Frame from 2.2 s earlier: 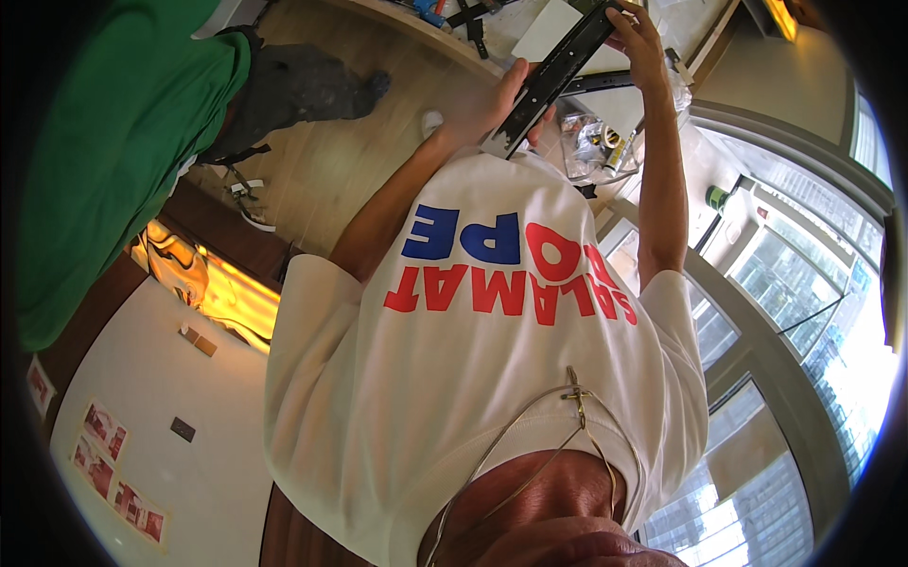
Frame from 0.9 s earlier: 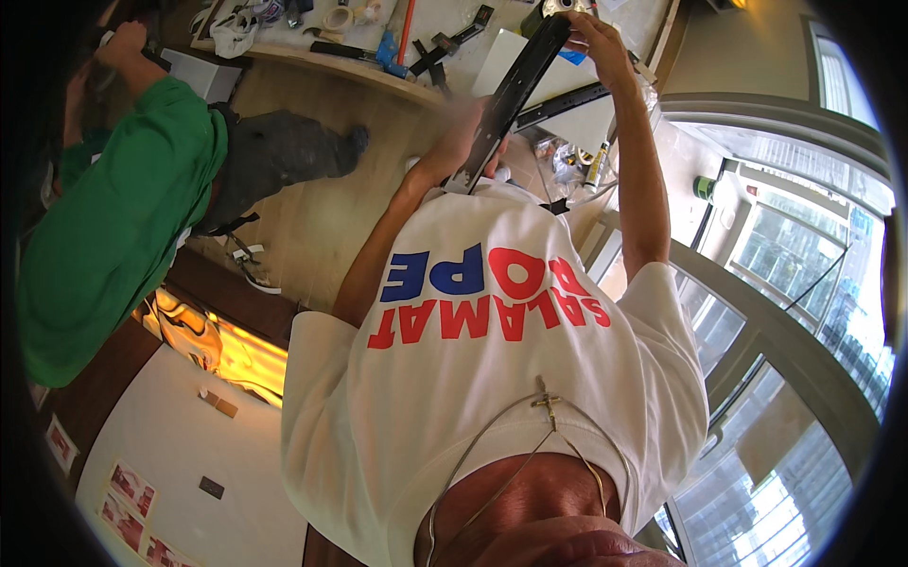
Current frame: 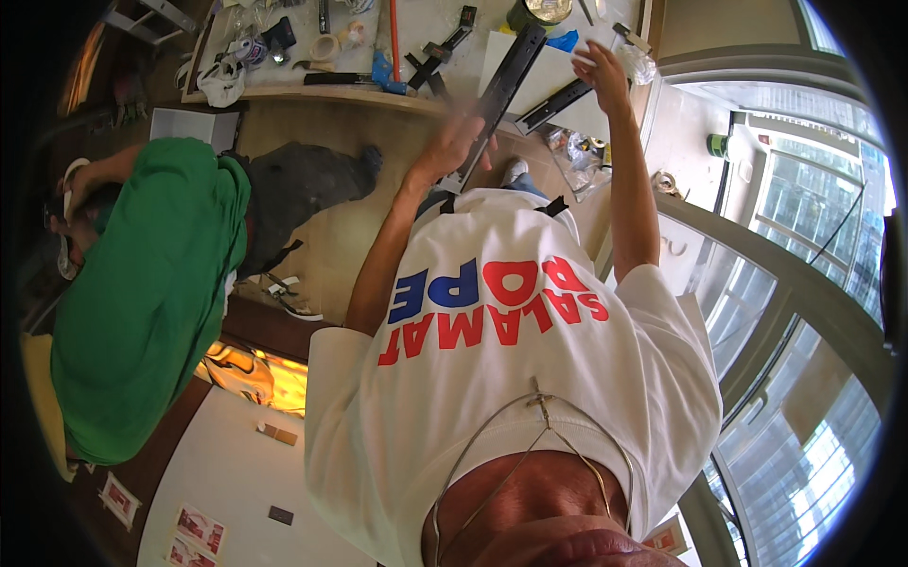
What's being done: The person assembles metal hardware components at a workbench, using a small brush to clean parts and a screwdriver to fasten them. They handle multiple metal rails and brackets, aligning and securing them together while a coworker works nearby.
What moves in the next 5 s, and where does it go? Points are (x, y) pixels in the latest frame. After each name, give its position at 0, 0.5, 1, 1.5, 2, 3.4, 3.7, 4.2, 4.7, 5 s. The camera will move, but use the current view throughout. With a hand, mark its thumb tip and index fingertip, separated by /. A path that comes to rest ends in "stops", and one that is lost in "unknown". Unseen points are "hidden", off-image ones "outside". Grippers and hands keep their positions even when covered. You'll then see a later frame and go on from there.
black and silver telescopic drawer slide: (495, 102) (516, 94) (531, 64) (536, 46) (507, 51) (519, 74) (520, 74) (508, 72) stops
black metal drawer slide: (555, 103) (555, 103) (564, 95) (565, 89) stops
left hand: (480, 121)/(491, 113) (508, 98)/(513, 94) (521, 77)/(528, 80) (524, 71)/(535, 62) (489, 71)/(502, 70) (480, 125)/(488, 102) (480, 127)/(485, 104) (470, 134)/(475, 102) stops
right hand: (589, 50)/(581, 42) (562, 86)/(589, 98) (557, 90)/(581, 92) (555, 87)/(578, 82) (561, 62)/(577, 59) outside outside outside outside outside

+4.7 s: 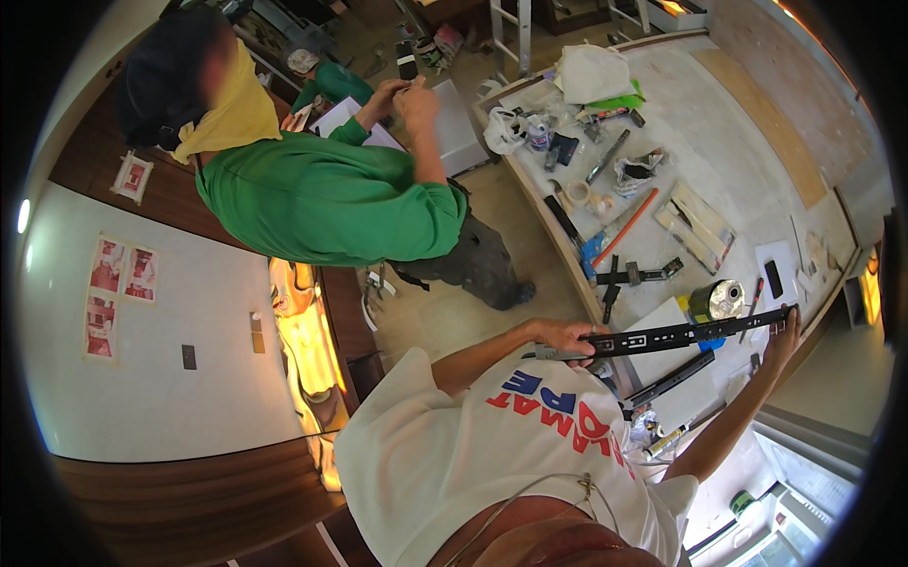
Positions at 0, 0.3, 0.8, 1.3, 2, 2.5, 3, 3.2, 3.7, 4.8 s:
black and silver telescopic drawer slide: (660, 339) (659, 335) (655, 326) (669, 314) (672, 318) (669, 318) (651, 320) (635, 316) (618, 314) (642, 295)
left hand: (593, 355)/(615, 342) (597, 354)/(618, 342) (617, 331)/(627, 340) (635, 319)/(638, 335) (640, 328)/(643, 335) (640, 328)/(641, 335) (634, 313)/(627, 347) (624, 302)/(624, 335) (611, 296)/(615, 325) (647, 276)/(650, 308)
right hand: (793, 311)/(793, 304) (788, 304)/(786, 296) (757, 280)/(751, 275) (762, 265)/(756, 257) (776, 267)/(768, 264) (776, 264)/(767, 262) (745, 266)/(742, 259) (707, 267)/(703, 260) (666, 269)/(666, 259) (711, 245)/(704, 236)

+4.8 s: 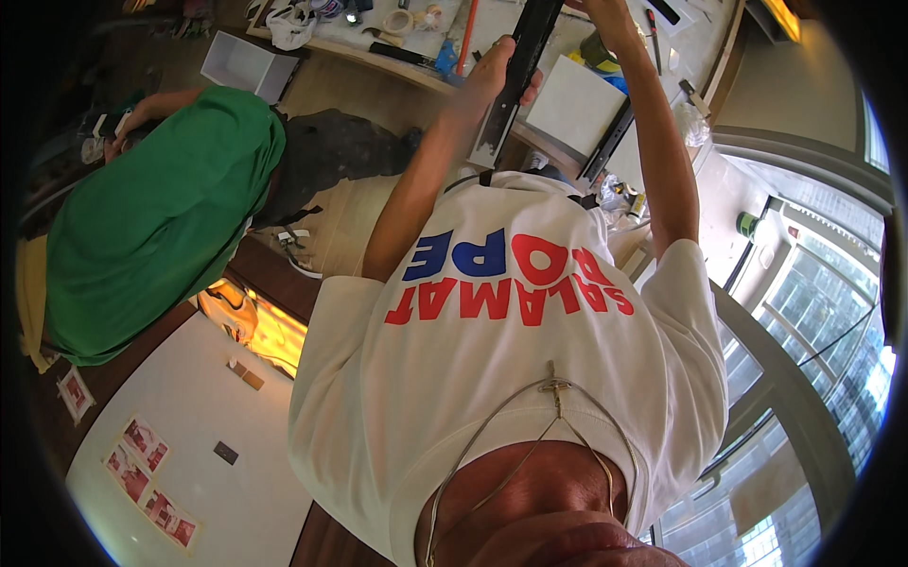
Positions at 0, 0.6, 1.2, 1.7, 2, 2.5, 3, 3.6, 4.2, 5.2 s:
black and silver telescopic drawer slide: (521, 64) (524, 88) (536, 70) (538, 81) (529, 85) (509, 89) (496, 87) (502, 91) (507, 86) (499, 91)
left hand: (511, 40)/(539, 72) (514, 65)/(537, 87) (532, 97)/(520, 63) (525, 111)/(513, 71) (521, 113)/(507, 74) (503, 121)/(488, 88) (499, 114)/(484, 91) (504, 110)/(497, 94) (498, 77)/(516, 100) (494, 81)/(516, 100)
right hand: outside (559, 4)/outside (605, 15)/(581, 2) (620, 30)/(589, 14) (602, 50)/(578, 34) (608, 110)/(631, 112) (627, 131)/(634, 129) (629, 138)/(631, 128) (628, 131)/(633, 124) (631, 131)/(641, 123)

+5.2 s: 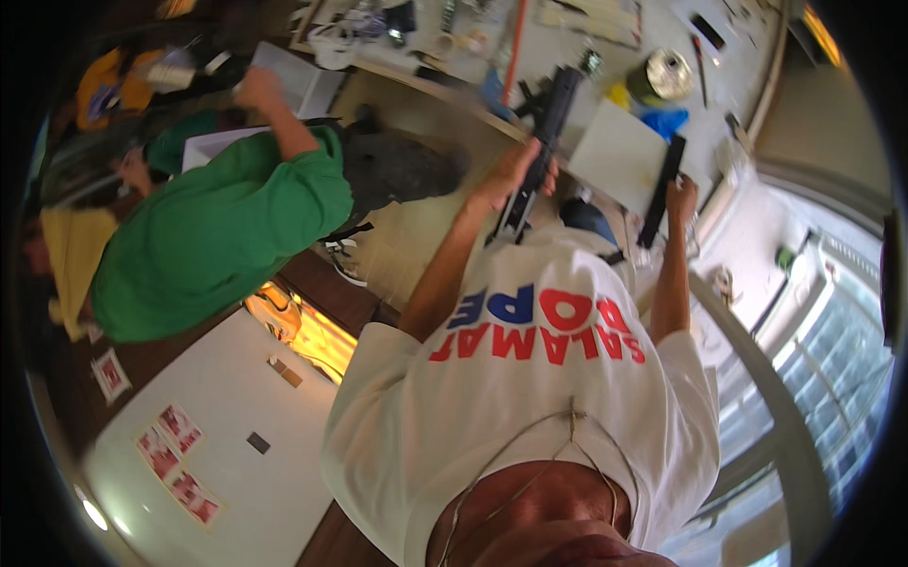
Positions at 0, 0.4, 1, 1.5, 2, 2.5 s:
black and silver telescopic drawer slide: (542, 150) (539, 171) (507, 180) (539, 117) (495, 114) (526, 144)
left hand: (538, 142)/(558, 159) (535, 171)/(539, 197) (486, 226)/(487, 234) (478, 209)/(490, 198) (452, 215)/(465, 202) (463, 244)/(476, 230)
right hand: (671, 181)/(681, 173) (590, 97)/(586, 92) (593, 65)/(586, 70) outside outside unknown

